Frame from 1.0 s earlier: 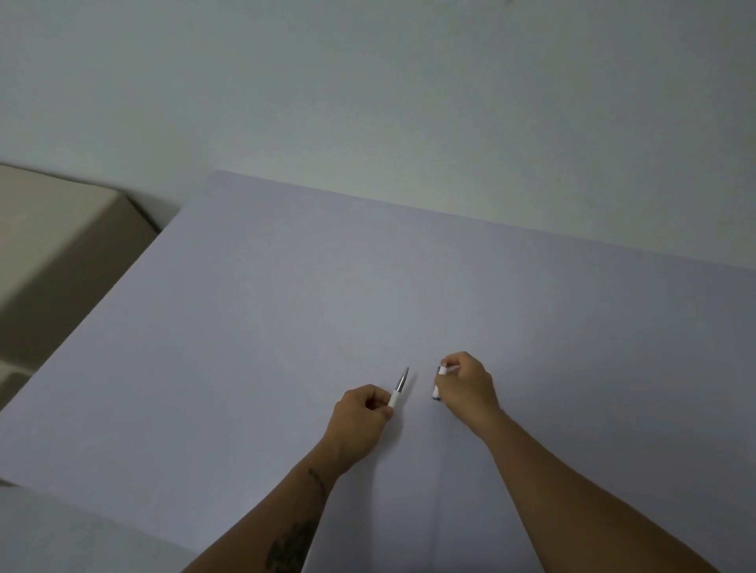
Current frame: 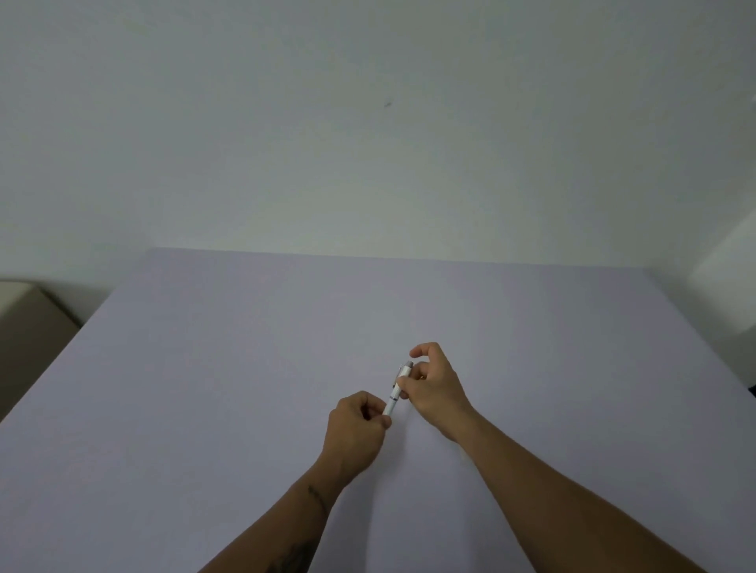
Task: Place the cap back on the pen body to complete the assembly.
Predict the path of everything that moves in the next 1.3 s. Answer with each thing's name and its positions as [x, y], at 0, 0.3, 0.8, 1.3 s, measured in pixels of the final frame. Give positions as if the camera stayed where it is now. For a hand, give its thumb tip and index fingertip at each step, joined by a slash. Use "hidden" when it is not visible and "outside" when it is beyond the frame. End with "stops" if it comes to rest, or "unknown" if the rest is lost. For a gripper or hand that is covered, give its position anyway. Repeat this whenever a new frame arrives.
white pen body with silver tip: [387, 411] [397, 409] [428, 450] [426, 470]
white pen cap with silver clip: [402, 379] [417, 374] [423, 398] [415, 412]
left hand: [384, 418]/[387, 417] [403, 414]/[397, 407] [380, 456]/[366, 409] [380, 460]/[366, 410]
right hand: [404, 381]/[408, 359] [408, 389]/[404, 382] [430, 416]/[430, 419] [417, 425]/[417, 414]

